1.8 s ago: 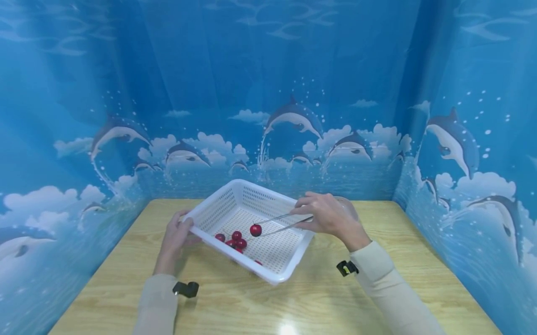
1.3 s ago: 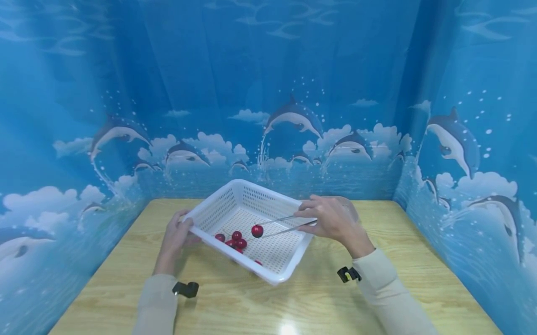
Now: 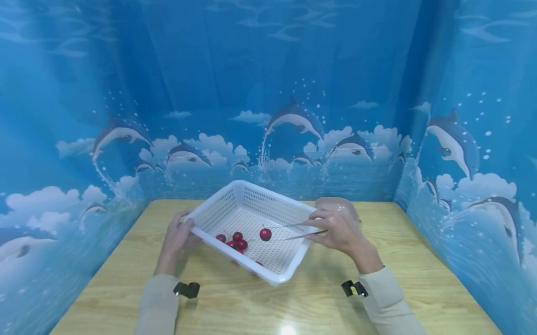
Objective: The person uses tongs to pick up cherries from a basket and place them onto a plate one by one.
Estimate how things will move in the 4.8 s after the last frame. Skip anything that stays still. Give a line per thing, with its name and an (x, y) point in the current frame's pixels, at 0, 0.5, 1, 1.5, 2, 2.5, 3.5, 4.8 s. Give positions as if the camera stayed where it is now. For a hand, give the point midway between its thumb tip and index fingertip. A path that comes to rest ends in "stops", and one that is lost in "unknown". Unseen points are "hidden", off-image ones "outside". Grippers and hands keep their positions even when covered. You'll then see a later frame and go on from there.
metal tongs: (304, 230) (313, 226) (320, 222) (329, 218) (337, 216) (343, 214) (357, 211) (364, 216)
red cherry: (265, 234) (273, 227) (280, 223) (289, 216) (298, 212) (303, 209) (318, 203) (329, 206)
right hand: (304, 233) (313, 228) (319, 225) (327, 219) (336, 218) (342, 215) (355, 212) (364, 217)

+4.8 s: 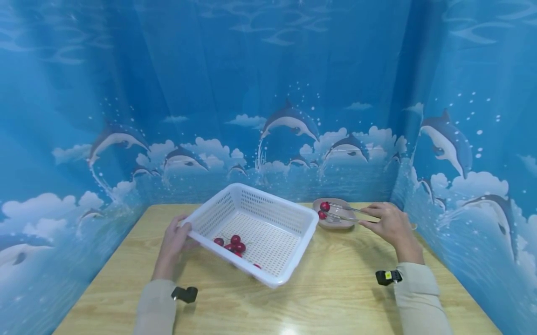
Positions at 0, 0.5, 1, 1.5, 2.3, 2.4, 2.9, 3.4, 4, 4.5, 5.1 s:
metal tongs: (361, 216) (359, 217) (357, 220) (357, 221) (359, 221) (359, 221) (360, 219) (359, 213) (353, 206) (347, 206) (342, 208)
red cherry: (325, 207) (326, 209) (325, 212) (325, 213) (328, 211) (327, 211) (336, 222) stops
right hand: (361, 217) (361, 219) (358, 221) (357, 223) (359, 222) (359, 222) (360, 220) (359, 214) (353, 208) (348, 208) (342, 209)

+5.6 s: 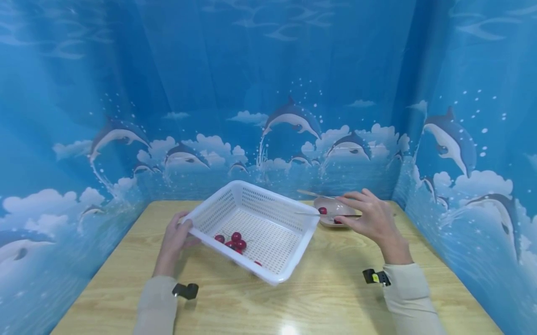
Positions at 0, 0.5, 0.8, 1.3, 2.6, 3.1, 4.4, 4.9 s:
metal tongs: (336, 207) (328, 208) (324, 209) (319, 211) (283, 206) (262, 208) (248, 219) (248, 219)
right hand: (336, 210) (329, 210) (323, 211) (318, 213) (279, 209) (263, 210) (251, 219) (251, 217)

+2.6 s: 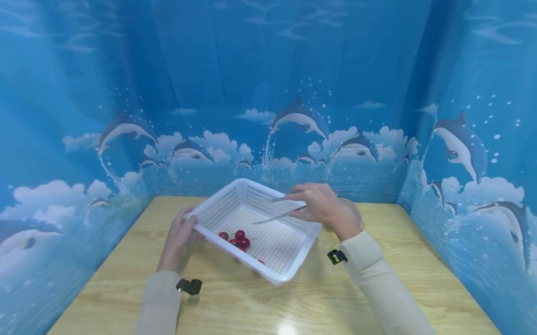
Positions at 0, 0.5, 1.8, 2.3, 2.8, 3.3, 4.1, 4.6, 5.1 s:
metal tongs: (289, 206) (268, 207) (253, 217) (253, 217) (249, 220) (251, 216) (258, 212) (270, 212) (280, 214)
red cherry: (240, 234) (240, 234) (240, 234) (238, 235) (237, 235) (236, 231) (239, 227) (244, 228) (248, 226)
right hand: (284, 208) (269, 209) (255, 218) (255, 216) (253, 218) (254, 215) (260, 211) (272, 213) (279, 215)

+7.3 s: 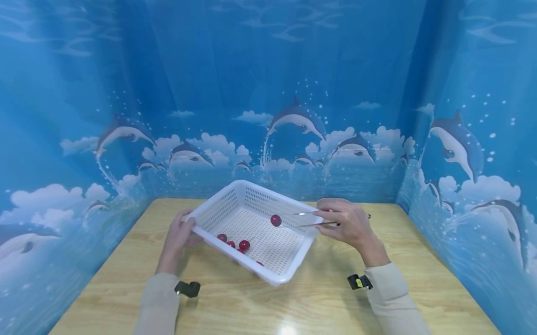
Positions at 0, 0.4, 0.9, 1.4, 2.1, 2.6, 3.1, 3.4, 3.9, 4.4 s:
metal tongs: (315, 218) (326, 216) (340, 213) (357, 210) (364, 211) (362, 213) (360, 215) (358, 217) stops
red cherry: (276, 221) (285, 216) (300, 209) (319, 203) (330, 202) (329, 205) (328, 207) (327, 210) stops
right hand: (314, 220) (323, 217) (341, 214) (357, 212) (367, 212) (364, 214) (362, 216) (360, 218) stops

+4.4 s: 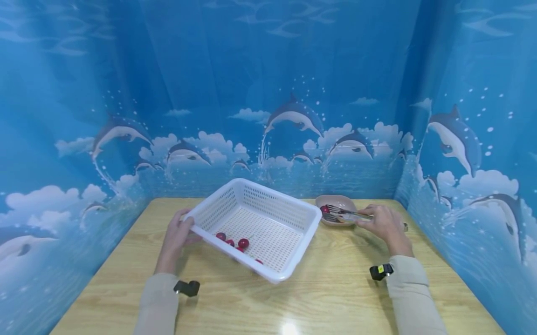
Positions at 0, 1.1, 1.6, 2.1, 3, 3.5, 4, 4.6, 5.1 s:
metal tongs: (355, 217) (351, 201) (333, 203) (303, 209) (266, 219) (259, 223) (253, 227) (257, 224) (265, 219)
right hand: (357, 217) (353, 204) (336, 205) (303, 211) (266, 218) (260, 221) (255, 224) (259, 222) (264, 220)

